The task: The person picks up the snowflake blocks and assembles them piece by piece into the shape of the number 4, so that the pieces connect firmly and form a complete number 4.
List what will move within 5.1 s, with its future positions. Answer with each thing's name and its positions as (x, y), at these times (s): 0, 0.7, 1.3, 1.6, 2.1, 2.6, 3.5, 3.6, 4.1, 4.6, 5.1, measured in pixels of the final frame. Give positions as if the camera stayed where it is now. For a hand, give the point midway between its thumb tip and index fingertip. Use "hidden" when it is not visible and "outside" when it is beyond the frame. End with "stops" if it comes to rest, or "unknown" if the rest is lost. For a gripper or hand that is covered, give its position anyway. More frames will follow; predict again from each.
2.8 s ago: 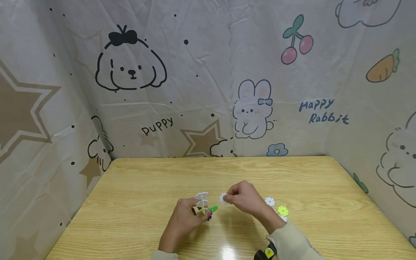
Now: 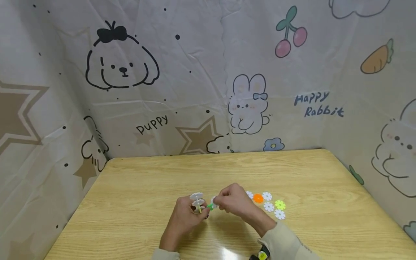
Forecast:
brown snowflake block: hidden (233, 195) (233, 195) (233, 194) (233, 195) (234, 196) (227, 196) (225, 196) (220, 196) stops
right hand: (216, 202) (229, 188) (233, 190) (232, 193) (232, 193) (234, 195) (227, 195) (225, 195) (221, 195) stops

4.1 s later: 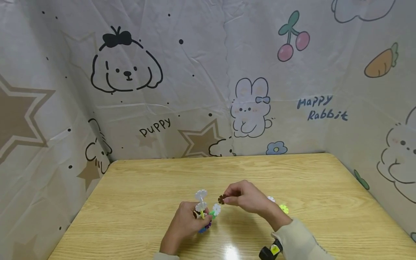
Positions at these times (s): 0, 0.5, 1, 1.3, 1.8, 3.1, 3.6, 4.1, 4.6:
brown snowflake block: (222, 199) (222, 201) (221, 201) (221, 201) (220, 202) (214, 205) stops
left hand: (209, 215) (209, 215) (210, 214) (211, 214) (213, 213) (211, 207) stops
right hand: (223, 198) (222, 200) (222, 200) (221, 201) (220, 201) (215, 204) (226, 199) (241, 194) (251, 194)

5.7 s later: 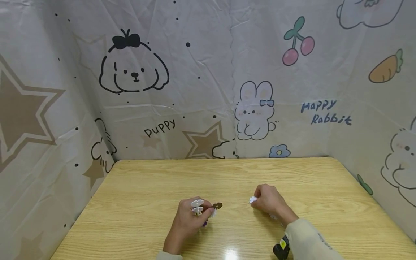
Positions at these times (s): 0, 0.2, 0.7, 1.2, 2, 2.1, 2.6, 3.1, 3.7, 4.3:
white snowflake block: (254, 200) (253, 202) (252, 200) (245, 199) (231, 199) (230, 199) (226, 200) stops
right hand: (253, 200) (253, 200) (252, 200) (244, 199) (231, 198) (230, 197) (226, 199) stops

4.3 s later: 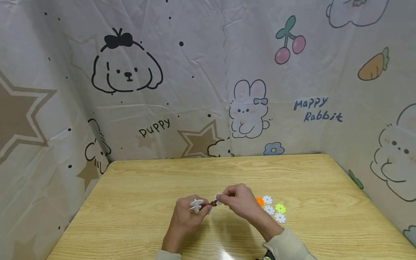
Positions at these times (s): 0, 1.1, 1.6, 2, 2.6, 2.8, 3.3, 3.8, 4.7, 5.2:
orange snowflake block: (259, 201) (259, 201) (257, 203) (257, 202) (257, 201) (257, 200) (257, 201) (256, 201) (240, 195) (230, 194)
right hand: (218, 198) (245, 190) (253, 194) (258, 199) (258, 200) (257, 200) (257, 200) (257, 202) (239, 195) (230, 193)

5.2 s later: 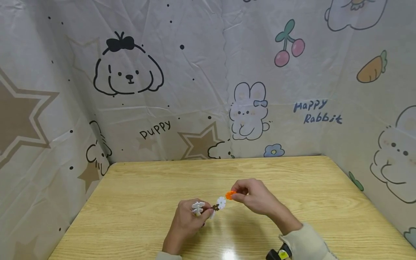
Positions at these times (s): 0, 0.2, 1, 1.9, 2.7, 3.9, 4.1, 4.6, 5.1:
right hand: (231, 195) (228, 195) (227, 195) (224, 197) (225, 195) (250, 192) (256, 195) (265, 203) (267, 210)

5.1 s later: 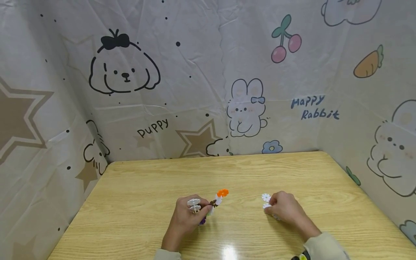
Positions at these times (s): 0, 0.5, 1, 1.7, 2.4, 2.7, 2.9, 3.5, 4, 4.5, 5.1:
orange snowflake block: (223, 193) (222, 193) (222, 192) (215, 190) (215, 188) (216, 189) (217, 189) (219, 189) (219, 189) (222, 189) (222, 188)
white snowflake block: (267, 207) (267, 206) (267, 206) (261, 202) (245, 197) (238, 198) (234, 198) (227, 198) stops
right hand: (265, 207) (266, 206) (267, 207) (259, 203) (244, 197) (238, 198) (235, 199) (226, 199) stops

